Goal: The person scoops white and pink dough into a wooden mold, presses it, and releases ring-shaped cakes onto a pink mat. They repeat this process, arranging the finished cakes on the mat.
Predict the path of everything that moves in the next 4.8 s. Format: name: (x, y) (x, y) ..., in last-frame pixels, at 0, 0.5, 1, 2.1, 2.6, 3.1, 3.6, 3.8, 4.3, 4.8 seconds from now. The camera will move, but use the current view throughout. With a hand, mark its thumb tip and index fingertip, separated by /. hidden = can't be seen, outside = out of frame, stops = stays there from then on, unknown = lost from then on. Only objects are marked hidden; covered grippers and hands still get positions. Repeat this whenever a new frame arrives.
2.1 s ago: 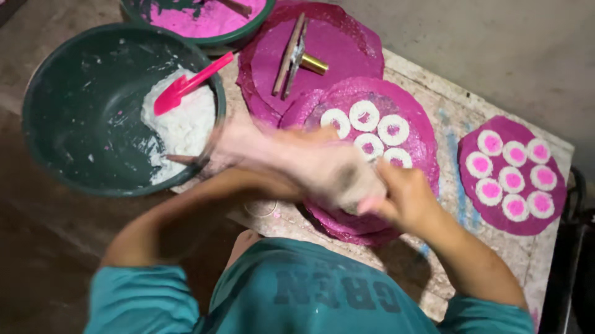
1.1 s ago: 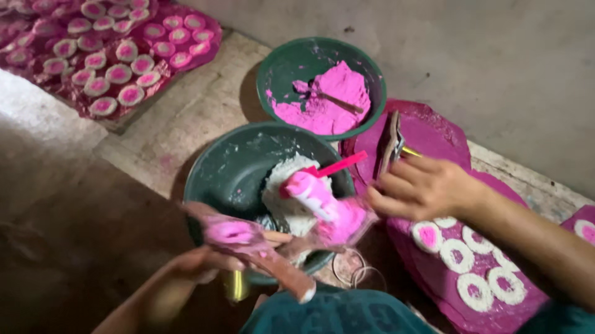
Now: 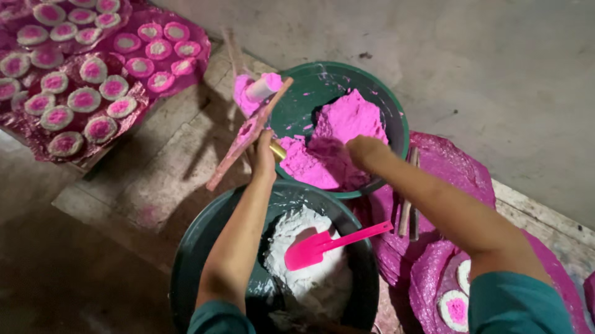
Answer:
wooden dough press with brass nozzle (pink-stained): (251, 125) (251, 124) (248, 125) (249, 124) (293, 202) (263, 253) (248, 248) (268, 243) (304, 283) (291, 288)
wooden spatula with pink dough: (329, 148) (317, 172) (314, 166) (322, 150) (392, 200) (375, 242) (324, 265) (335, 250) (343, 244) (340, 265)
left hand: (269, 133)/(267, 130) (270, 136)/(269, 135) (268, 136)/(266, 129) (268, 138)/(266, 135) (311, 214)/(304, 194) (287, 273)/(276, 246) (267, 262)/(252, 237) (282, 256)/(262, 231) (315, 298)/(306, 261) (299, 310)/(292, 275)
right hand: (354, 156)/(354, 157) (328, 186)/(313, 170) (329, 176)/(326, 171) (340, 157)/(339, 156) (430, 233)/(416, 221) outside/(413, 309) outside/(339, 311) (351, 309)/(340, 287) (373, 324)/(353, 304) outside

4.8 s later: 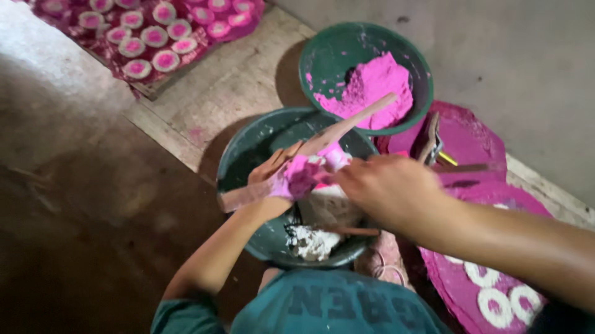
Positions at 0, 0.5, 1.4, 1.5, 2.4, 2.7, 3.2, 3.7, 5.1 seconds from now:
wooden dough press with brass nozzle (pink-stained): (297, 167) (295, 166) (288, 168) (271, 164) (291, 165) (243, 145) (265, 136) (226, 116) (488, 269)
wooden spatula with pink dough: (339, 174) (336, 180) (329, 195) (359, 176) (369, 196) (336, 162) (324, 163) (348, 138) (456, 137)
left hand: (302, 187)/(300, 156) (296, 181)/(294, 144) (300, 180)/(297, 151) (288, 174)/(274, 149) (297, 181)/(299, 154) (269, 146)/(264, 131) (281, 139)/(271, 110) (245, 138)/(241, 124) (475, 313)/(486, 267)
right hand: (362, 198)/(357, 186) (340, 225)/(346, 181) (339, 201)/(334, 186) (385, 194)/(367, 180) (315, 196)/(315, 182) (366, 186)/(352, 164) (340, 188)/(329, 174) (362, 156)/(363, 152) outside/(483, 332)

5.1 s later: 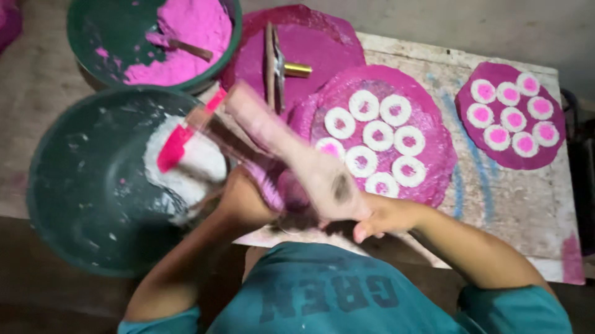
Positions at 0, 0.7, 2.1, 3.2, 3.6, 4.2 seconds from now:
wooden dough press with brass nozzle (pink-stained): (297, 167) (465, 126) (363, 108) (366, 130) (412, 136) (404, 130)
thin pink mat with nine ring cakes: (377, 139) (366, 135) (366, 109) stops
stack of round pink mats: (372, 144) (366, 142) (364, 117) stops
left hand: (298, 214)/(296, 165) (311, 166)/(301, 148) (299, 76)/(310, 71) (307, 88)/(320, 87) (354, 94)/(365, 88) (356, 82)/(368, 84)
right hand: (356, 243)/(323, 221) (474, 185)/(439, 161) (393, 116)/(393, 149) (399, 144)/(398, 167) (457, 147)/(435, 176) (436, 146)/(433, 175)

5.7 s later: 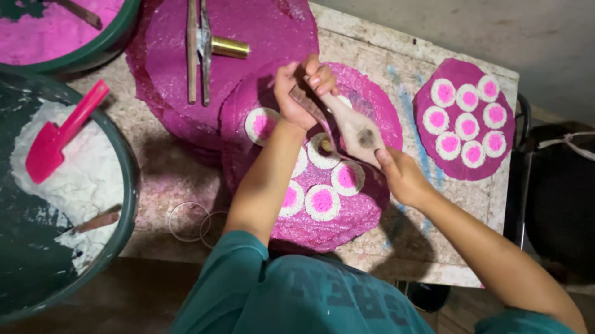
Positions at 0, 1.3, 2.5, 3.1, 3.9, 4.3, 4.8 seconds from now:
wooden dough press with brass nozzle (pink-stained): (349, 130) (412, 159) (303, 187) (331, 169) (341, 147) (335, 143) (346, 62)
thin pink mat with nine ring cakes: (311, 158) (293, 173) (259, 220) stops
stack of round pink mats: (311, 160) (291, 175) (257, 210) stops
left hand: (293, 63)/(306, 74) (211, 157)/(201, 116) (213, 145)/(239, 164) (258, 117)/(277, 136) (278, 92)/(289, 110) (269, 93)/(284, 110) (183, 146)/(199, 131)
right hand: (380, 152)/(376, 167) (435, 214)/(378, 192) (331, 218)/(332, 216) (356, 198)/(359, 204) (373, 177)/(373, 183) (362, 173)/(368, 176) (366, 108)/(376, 108)

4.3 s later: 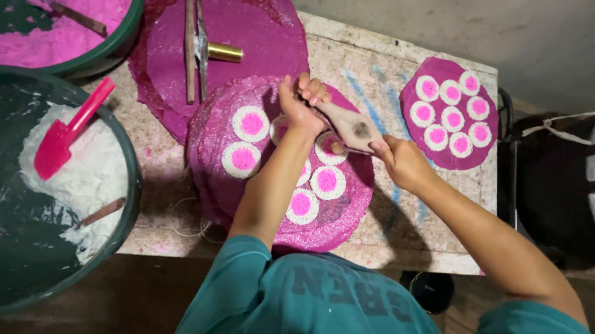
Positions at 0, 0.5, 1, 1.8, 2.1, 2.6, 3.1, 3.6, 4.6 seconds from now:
wooden dough press with brass nozzle (pink-stained): (346, 125) (353, 50) (343, 68) (330, 62) stops
wooden dough press with metal plate: (200, 51) (200, 51) (200, 51) (200, 51) (200, 51) (200, 51) (200, 51) (200, 51) (167, 30)
thin pink mat with nine ring cakes: (286, 160) (286, 160) (286, 160) (284, 161) (290, 159) (409, 164) (430, 168) (445, 146) (445, 146)
thin white plastic ring: (188, 216) (188, 216) (188, 216) (188, 216) hidden hidden hidden hidden (199, 202)
left hand: (285, 74)/(299, 89) (214, 115)/(225, 106) (217, 190)/(207, 176) (216, 184)/(206, 180) (226, 171)/(222, 169) (395, 135)/(392, 129) (438, 133)/(436, 123) (240, 198)/(230, 191) (174, 208)/(168, 211)
right hand: (372, 144)/(378, 150) (374, 84)/(383, 86) (357, 96)/(366, 92) (341, 119)/(347, 116) (351, 119)/(353, 117) (525, 168)/(525, 168) (541, 197)/(547, 193) (434, 169)/(427, 175) (189, 51)/(226, 11)

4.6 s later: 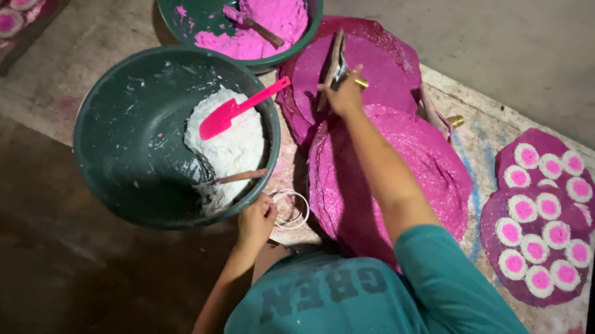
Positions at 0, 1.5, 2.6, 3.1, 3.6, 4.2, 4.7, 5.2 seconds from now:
wooden dough press with metal plate: (337, 71) (403, 323) (137, 175) (128, 165) (181, 155) (179, 154) (173, 153) (154, 151)
wooden spatula with white dough: (239, 176) (239, 176) (231, 165) (247, 190) (203, 148) (177, 159) (185, 153) (190, 137)
thin white plastic ring: (288, 209) (353, 200) stops
left hand: (275, 206)/(270, 206) outside/(401, 318) (124, 153)/(77, 139) (124, 148)/(68, 123) (176, 161)/(160, 127) (178, 171)/(167, 127) (179, 166)/(157, 129) (155, 161)/(127, 119)
right hand: (323, 89)/(363, 67) outside (240, 165)/(232, 160) (254, 184)/(244, 183) (226, 149)/(210, 142) (189, 167)/(182, 156) (212, 159)/(197, 148) (246, 144)/(228, 131)

